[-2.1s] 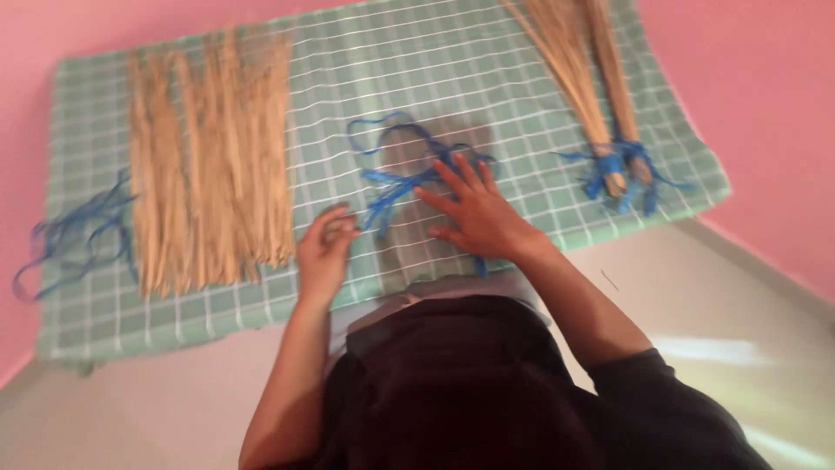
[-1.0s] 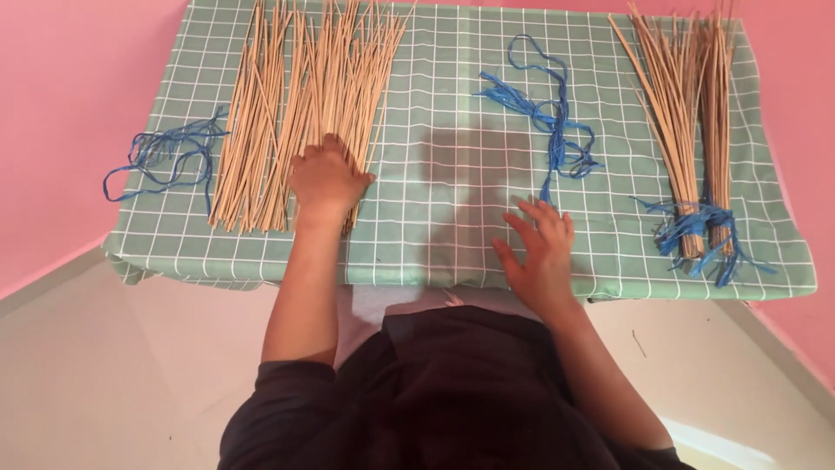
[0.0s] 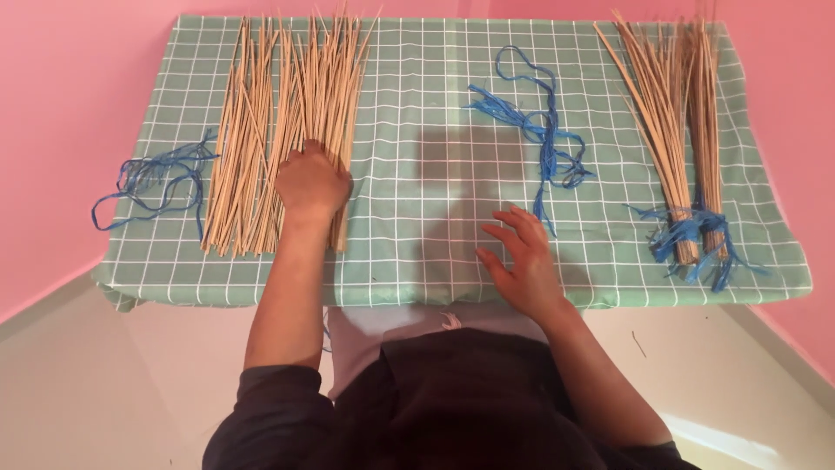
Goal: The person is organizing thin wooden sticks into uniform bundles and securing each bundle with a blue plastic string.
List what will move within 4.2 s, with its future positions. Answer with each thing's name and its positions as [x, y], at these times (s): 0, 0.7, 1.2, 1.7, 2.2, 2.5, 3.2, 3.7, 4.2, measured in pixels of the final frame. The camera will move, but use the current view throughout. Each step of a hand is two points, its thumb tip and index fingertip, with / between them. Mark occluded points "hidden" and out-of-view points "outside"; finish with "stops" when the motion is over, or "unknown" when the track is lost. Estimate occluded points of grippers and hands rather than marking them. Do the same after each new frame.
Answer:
bundle of thin wooden sticks: [321, 133] [312, 113] [302, 94] [285, 100] [257, 88] [349, 88] [498, 89] [511, 93] [508, 80]
left hand: [344, 175]/[310, 151] [323, 161]/[286, 114] [321, 152]/[284, 115] [317, 148]/[265, 115] [305, 143]/[271, 119] [402, 136]/[395, 123] [515, 186]/[500, 176] [520, 207]/[504, 194] [509, 192]/[498, 194]
right hand: [477, 251]/[483, 230] [460, 233]/[467, 209] [457, 234]/[467, 204] [459, 239]/[468, 207] [462, 237]/[468, 208] [448, 249]/[461, 178] [442, 218]/[463, 161] [441, 220]/[465, 174] [496, 242]/[541, 140]

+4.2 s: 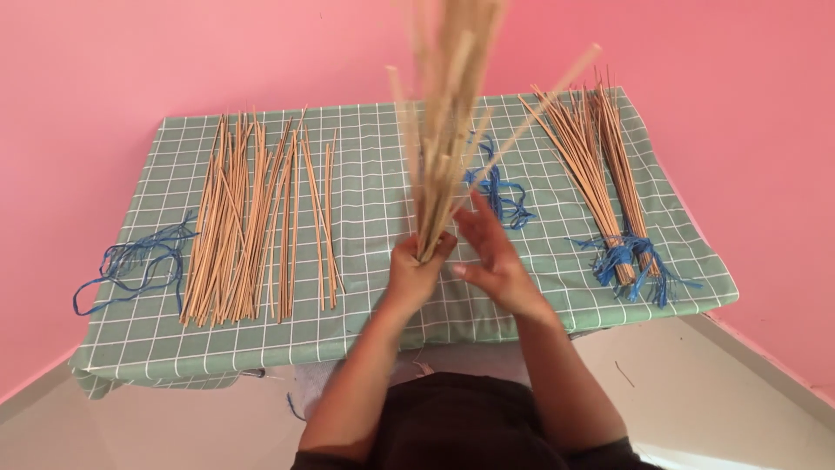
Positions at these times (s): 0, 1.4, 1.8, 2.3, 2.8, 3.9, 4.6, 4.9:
bundle of thin wooden sticks: [444, 150] [456, 184] [454, 167] [456, 174] [451, 174] [439, 172] stops
left hand: [459, 239]/[451, 242] [452, 262]/[441, 239] [445, 255]/[437, 250] [458, 257]/[447, 233] [457, 254]/[447, 233] [451, 256]/[444, 240] stops
right hand: [449, 282]/[474, 195] [405, 227]/[419, 194] [402, 212]/[404, 194] [402, 215]/[410, 196] [402, 218]/[408, 200] [404, 215]/[400, 211] stops

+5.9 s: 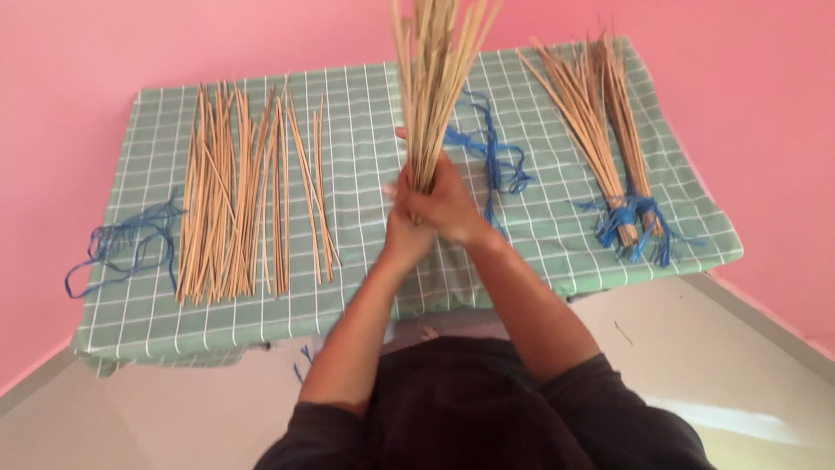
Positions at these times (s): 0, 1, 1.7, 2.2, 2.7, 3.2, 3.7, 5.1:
bundle of thin wooden sticks: [428, 124] [361, 143] [300, 117] [170, 134] [207, 126] [241, 120] [294, 118] [413, 138]
blue plastic string with frayed ends: [496, 154] [501, 154] [453, 159] [465, 161] [475, 201] [513, 227] [590, 171] [498, 184]
left hand: [434, 202]/[432, 195] [417, 216]/[427, 209] [370, 162]/[363, 164] [274, 157]/[271, 164] [278, 163]/[280, 158] [299, 162]/[298, 161] [337, 154]/[331, 142] [457, 211]/[456, 210]
right hand: [382, 183]/[396, 160] [526, 172]/[519, 167] [516, 151]/[516, 144] [598, 179]/[596, 169] [666, 247]/[659, 229] [775, 328]/[764, 351] [798, 226]/[783, 215] [464, 184]/[465, 178]

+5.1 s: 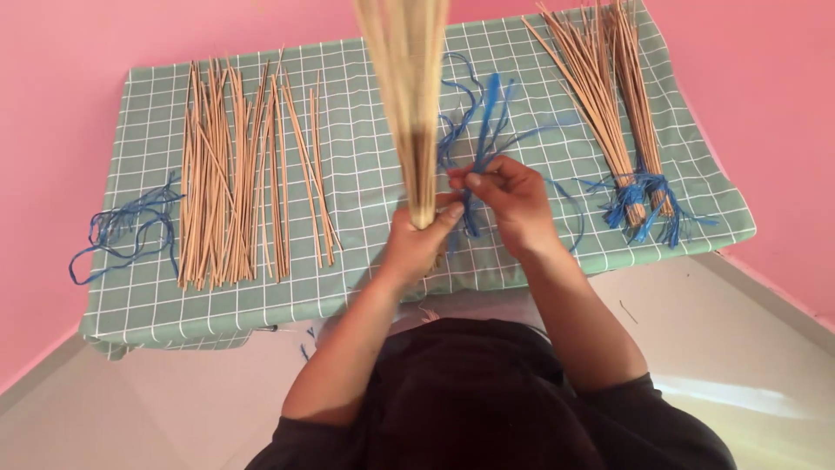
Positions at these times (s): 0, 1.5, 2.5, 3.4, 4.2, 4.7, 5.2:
bundle of thin wooden sticks: [414, 131] [359, 131] [317, 135] [310, 123] [334, 138] [342, 137] [342, 134]
blue plastic string with frayed ends: [502, 176] [452, 267] [474, 209] [485, 198] [496, 205] stops
left hand: [461, 205]/[459, 203] [419, 187]/[427, 203] [372, 159]/[385, 177] [376, 166]/[380, 184] [425, 181]/[456, 160] [441, 187]/[451, 167] [460, 195]/[445, 160]
right hand: [468, 177]/[468, 171] [445, 216]/[447, 193] [493, 207]/[469, 201] [489, 218]/[475, 207] [429, 248]/[432, 213] [417, 244]/[427, 222] [422, 233]/[432, 213]

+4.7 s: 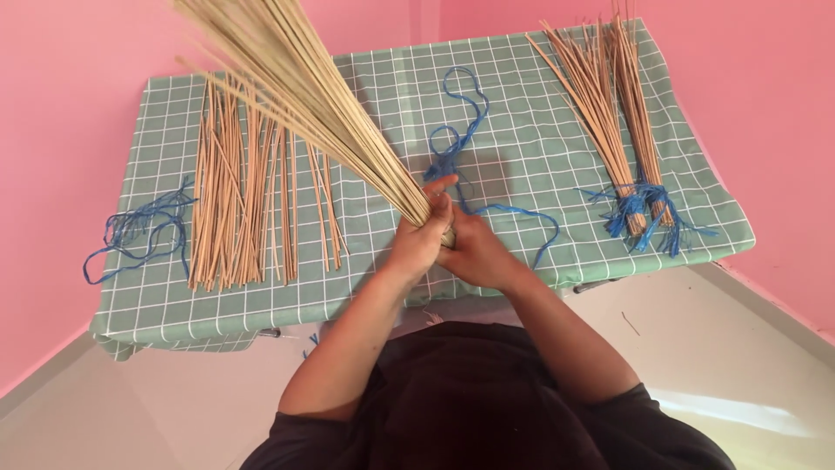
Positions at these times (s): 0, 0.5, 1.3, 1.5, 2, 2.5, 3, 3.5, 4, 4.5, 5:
bundle of thin wooden sticks: [352, 144] [352, 141] [309, 201] [303, 215] [338, 232] [362, 227] [354, 218] [293, 208] [300, 202] [262, 171] [263, 192]
blue plastic string with frayed ends: [496, 209] [498, 210] [499, 196] [506, 192] [518, 154] [443, 170] [446, 157] [471, 191] [447, 146] [456, 200] [446, 161]
left hand: [445, 193]/[456, 174] [464, 201]/[449, 168] [443, 240]/[430, 222] [429, 234]/[415, 219] [462, 240]/[444, 227] [483, 212]/[486, 162] [455, 205]/[437, 199] [450, 198]/[435, 195] [419, 168]/[415, 179] [407, 196]/[417, 207] [401, 169]/[404, 173]
right hand: [422, 248]/[432, 226] [427, 238]/[437, 218] [467, 233]/[466, 216] [468, 242]/[471, 199] [520, 168]/[523, 142] [469, 191]/[470, 193] [464, 196]/[466, 209] [511, 219]/[506, 210] [445, 220]/[441, 223] [511, 154]/[509, 154] [436, 242]/[433, 238]

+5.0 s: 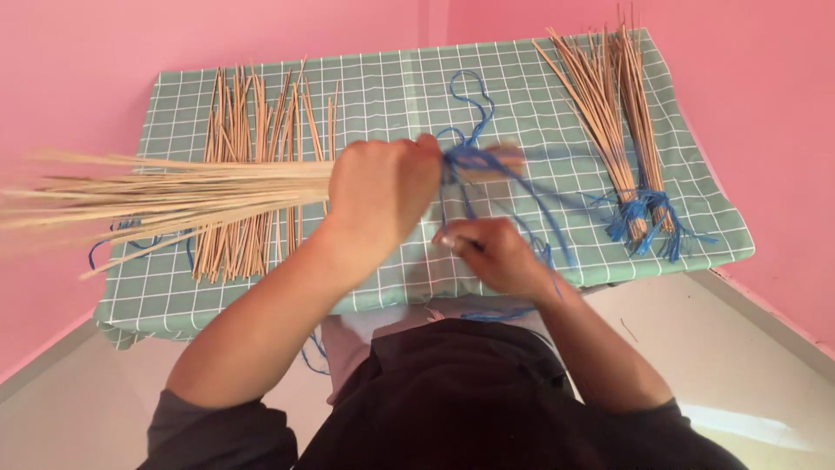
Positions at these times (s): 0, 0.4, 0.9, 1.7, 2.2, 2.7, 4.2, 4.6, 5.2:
bundle of thin wooden sticks: [274, 185] [273, 183] [283, 180] [291, 195] [277, 189] [310, 209] [308, 198] [291, 209] [316, 225]
blue plastic string with frayed ends: [454, 162] [433, 165] [465, 206] [454, 171] [461, 210] [483, 223] [477, 250] [448, 178] [473, 229]
left hand: [410, 168]/[412, 172] [391, 169]/[394, 177] [420, 202]/[426, 214] [412, 175]/[414, 181] [419, 203]/[421, 212] [437, 206]/[441, 227] [436, 232]/[439, 243] [419, 182]/[415, 194] [458, 247]/[439, 233]
right hand: [440, 241]/[437, 237] [482, 257]/[482, 247] [508, 165]/[516, 170] [451, 249]/[435, 248] [515, 228]/[503, 226] [472, 209]/[468, 206] [510, 238]/[500, 220] [454, 264]/[461, 268] [478, 237]/[482, 246]

